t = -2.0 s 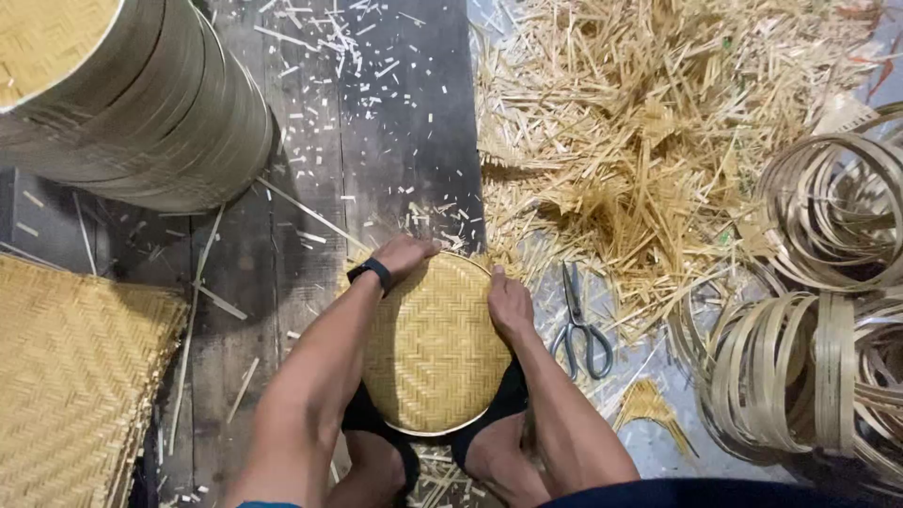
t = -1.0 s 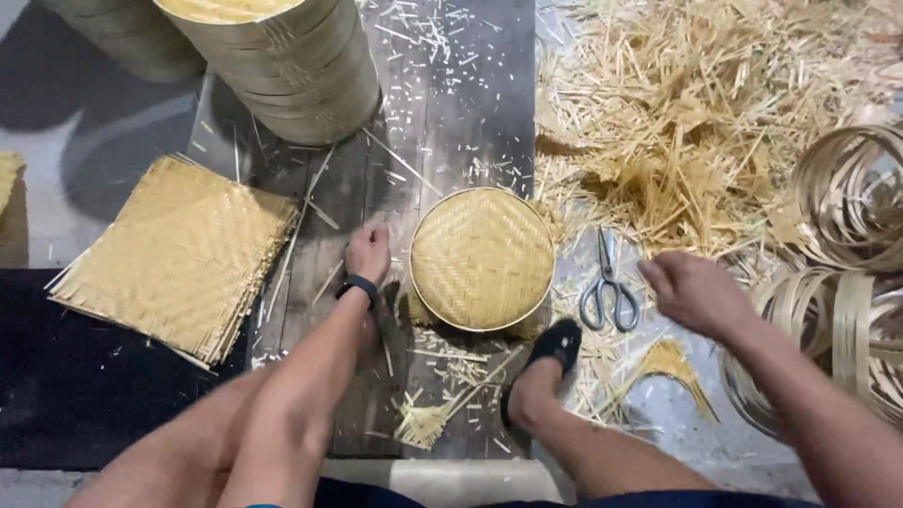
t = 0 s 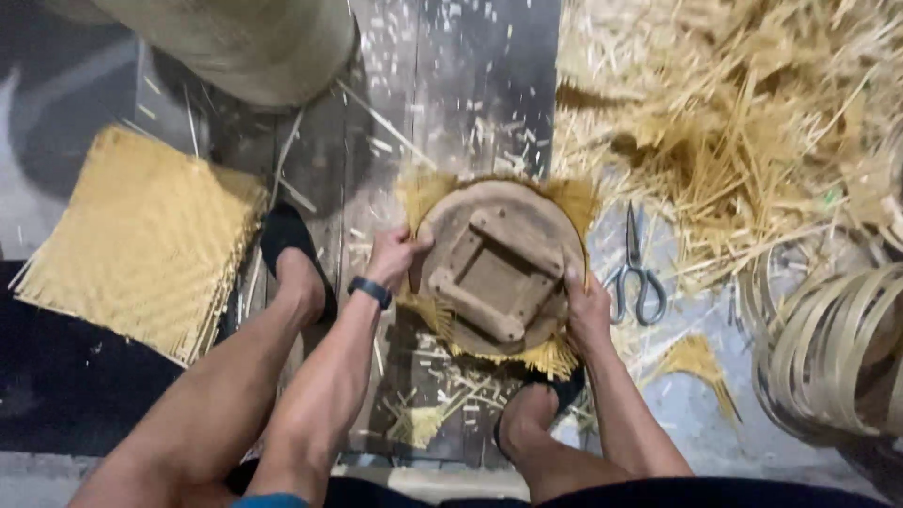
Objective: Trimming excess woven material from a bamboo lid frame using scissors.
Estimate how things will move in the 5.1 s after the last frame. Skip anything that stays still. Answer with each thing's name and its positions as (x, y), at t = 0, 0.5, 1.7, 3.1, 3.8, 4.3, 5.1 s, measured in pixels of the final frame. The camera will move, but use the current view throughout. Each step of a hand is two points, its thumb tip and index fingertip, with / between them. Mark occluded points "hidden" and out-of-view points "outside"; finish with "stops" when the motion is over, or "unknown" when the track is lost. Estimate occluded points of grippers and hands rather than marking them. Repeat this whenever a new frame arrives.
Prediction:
round woven bamboo lid: (497, 268) (496, 279) (503, 292) (484, 277) (484, 282) (482, 288) (486, 297)
round wooden mold: (499, 267) (497, 276) (506, 289) (487, 274) (485, 282) (484, 288) (487, 296)
metal scissors: (635, 271) (635, 271) (635, 271) (576, 268) (593, 285) (574, 272) (591, 273)
left hand: (429, 250)/(429, 236) (501, 288)/(440, 259) (525, 236)/(521, 216) (521, 314)/(521, 258) (492, 336)/(525, 291) (529, 320)/(497, 272) (487, 357)/(511, 299)
right hand: (570, 276)/(563, 273) (512, 271)/(530, 220) (558, 282)/(577, 290) (580, 287)/(608, 279) (592, 303)/(619, 299) (578, 298)/(589, 272) (591, 287)/(603, 283)

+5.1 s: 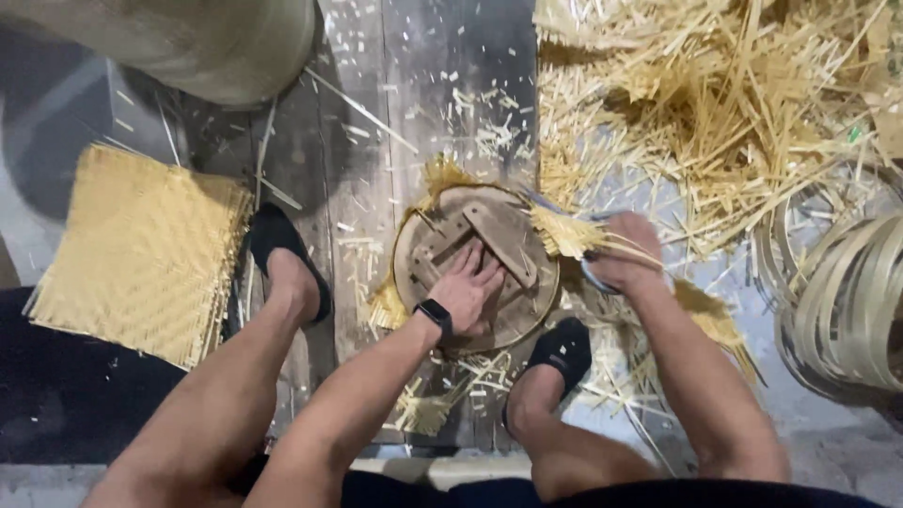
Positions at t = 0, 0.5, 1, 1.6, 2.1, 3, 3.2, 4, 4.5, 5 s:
round woven bamboo lid: (476, 268) (466, 259) (465, 257) (455, 261) (460, 251) (470, 258) (471, 264) (467, 271) (485, 283) (469, 269)
round wooden mold: (476, 267) (467, 258) (466, 256) (455, 260) (461, 250) (471, 256) (473, 262) (466, 277) (486, 285) (469, 271)
metal scissors: (587, 231) (558, 224) (547, 214) (582, 248) (575, 241) (577, 232) (560, 221) (645, 220) (633, 252) (633, 252)
left hand: (481, 329)/(500, 268) (525, 272)/(477, 216) (513, 298)/(492, 224) (493, 299)/(478, 245) (514, 290)/(484, 236) (478, 328)/(493, 277) (472, 302)/(497, 275) (515, 242)/(524, 243) (514, 208)/(500, 209) (410, 216)/(401, 222)
right hand: (587, 247)/(602, 241) (566, 245)/(600, 243) (556, 235)/(583, 220) (578, 262)/(598, 254) (573, 257)/(586, 241) (580, 240)/(604, 231) (566, 237)/(601, 238) (625, 246)/(663, 242) (542, 279)/(547, 278) (587, 269)/(585, 256)

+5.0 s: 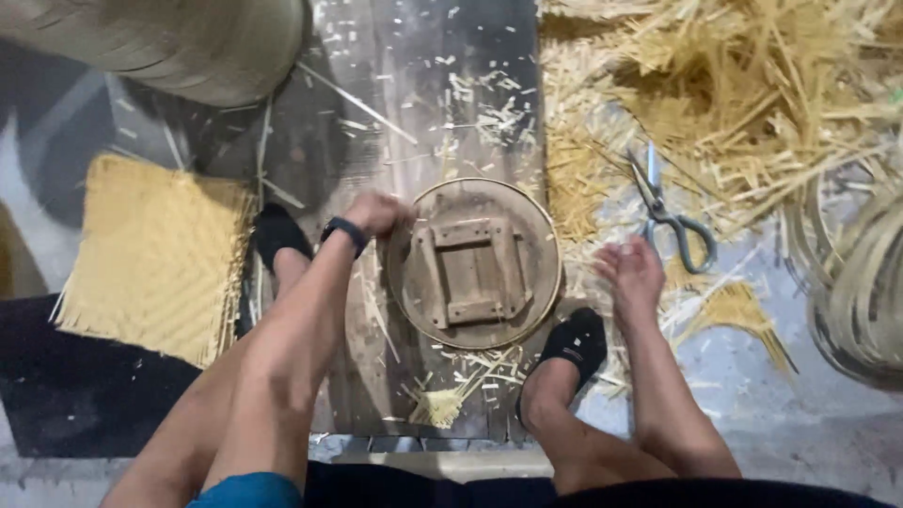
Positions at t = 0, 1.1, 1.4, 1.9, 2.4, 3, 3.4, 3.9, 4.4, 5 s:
round woven bamboo lid: (476, 262) (461, 255) (427, 252) (424, 280) (392, 226) (414, 244) outside outside hidden hidden
round wooden mold: (476, 265) (464, 255) (434, 250) (504, 319) (388, 283) stops
left hand: (417, 211)/(409, 218) (447, 316)/(441, 318) (418, 306)/(416, 303) (421, 289)/(416, 253) (295, 157)/(309, 174) (472, 345)/(488, 300) (190, 77)/(209, 85) (19, 29)/outside (70, 82)/outside (234, 284)/(215, 288)
right hand: (599, 258)/(598, 245) (543, 283)/(545, 290) (514, 264)/(540, 240) (617, 286)/(575, 254) (546, 285)/(507, 270) (521, 335)/(522, 333) (536, 337)/(535, 337) (581, 321)/(580, 323) (552, 334)/(551, 333) (550, 325)/(552, 326)

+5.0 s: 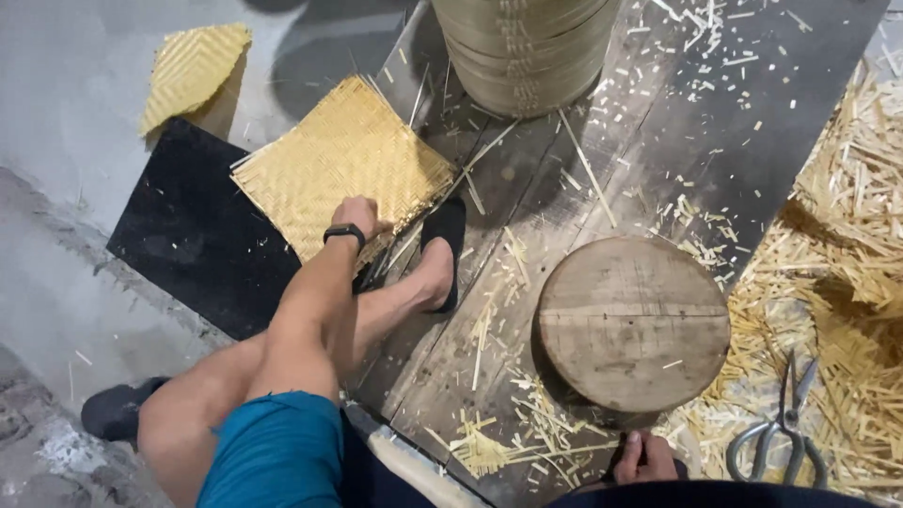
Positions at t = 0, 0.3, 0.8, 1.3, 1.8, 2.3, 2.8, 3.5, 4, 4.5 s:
square woven bamboo mat: (343, 169) (344, 171) (501, 215) (634, 332) (654, 326) (716, 340) (615, 325) (663, 342) stops
left hand: (391, 228)/(373, 220) (391, 226)/(378, 223) (491, 293)/(483, 283) (562, 331)/(556, 328) (563, 295)/(553, 283) (621, 373)/(622, 367) (537, 293)/(523, 285) (554, 276)/(530, 234) (585, 265)/(563, 231) (600, 284)/(580, 251)
right hand: (635, 437)/(633, 439) (632, 438)/(635, 432) (664, 416)/(652, 416) (702, 402)/(709, 398) (631, 372)/(666, 339) (623, 368)/(647, 335) (760, 428)/(817, 420) outside outside outside

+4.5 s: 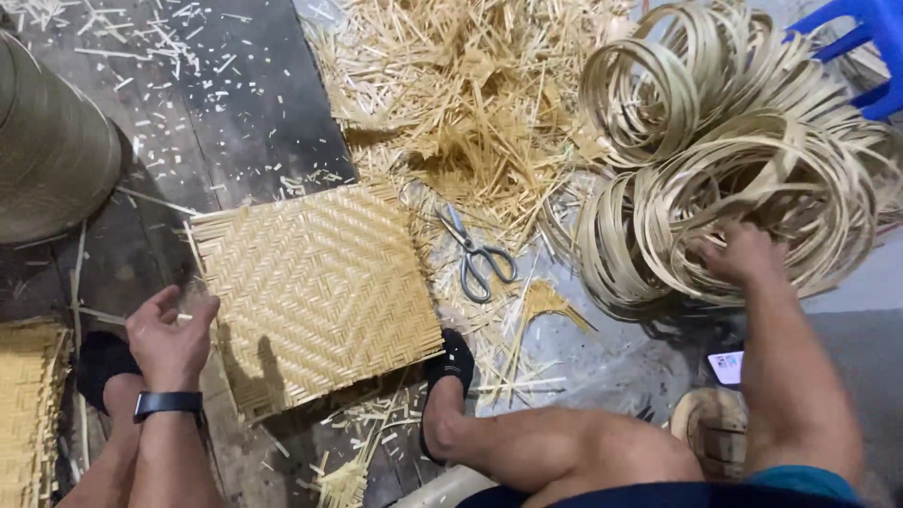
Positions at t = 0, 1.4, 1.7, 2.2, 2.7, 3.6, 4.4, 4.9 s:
thin bamboo hoop: hidden (616, 134) (538, 132) (358, 272) (274, 212) outside (270, 319) (238, 287)
bunch of thin bamboo hoops: (762, 205) (548, 222) stops
left hand: (213, 302)/(173, 293) (194, 300)/(155, 293) (297, 260)/(273, 236) (221, 259)/(242, 279) (110, 250)/(143, 254) (224, 394)/(256, 453) (85, 317)/(129, 328) (72, 321)/(107, 322)
right hand: (696, 238)/(719, 222) (668, 174)/(663, 188) (612, 149)/(607, 176) (438, 177)/(439, 214) (317, 348)/(311, 313) (266, 444)/(284, 414) (382, 249)/(366, 226) (349, 265)/(346, 234)

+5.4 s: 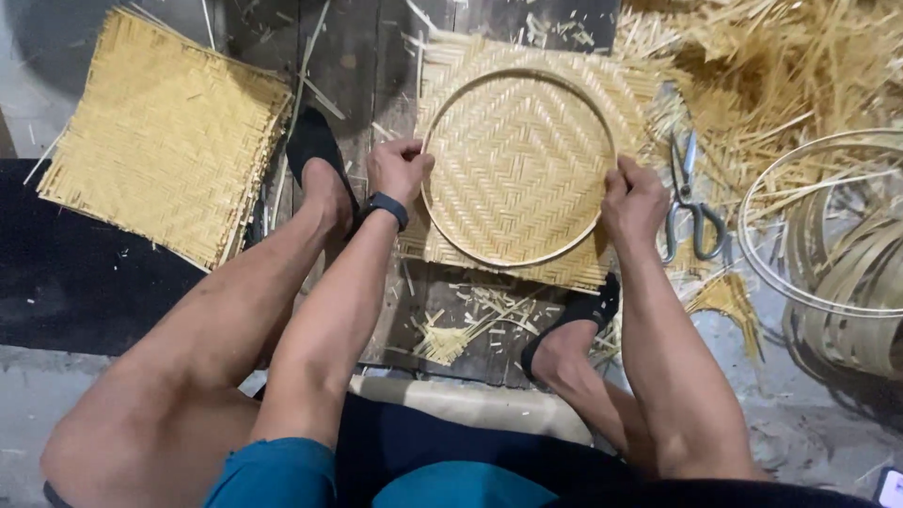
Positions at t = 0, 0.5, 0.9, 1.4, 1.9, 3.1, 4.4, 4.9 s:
square woven bamboo mat: (522, 159) (522, 159) (522, 159) (522, 159) (538, 158) (513, 216) (505, 167) (521, 182)
thin bamboo hoop: (519, 168) (527, 162) (525, 170) (520, 179) (536, 177) (512, 220) (505, 170) (516, 182)
left hand: (428, 158)/(421, 145) (432, 164)/(426, 153) (432, 160)/(425, 149) (423, 170)/(420, 161) (547, 70)/(549, 67) (499, 111)/(489, 113) (394, 128)/(410, 147) (439, 118)/(426, 118)
right hand: (613, 175)/(620, 160) (622, 160)/(624, 158) (619, 162)/(624, 163) (622, 174)/(619, 184) (477, 267)/(487, 216) (592, 144)/(584, 172) (603, 185)/(597, 192) (626, 205)/(618, 195)

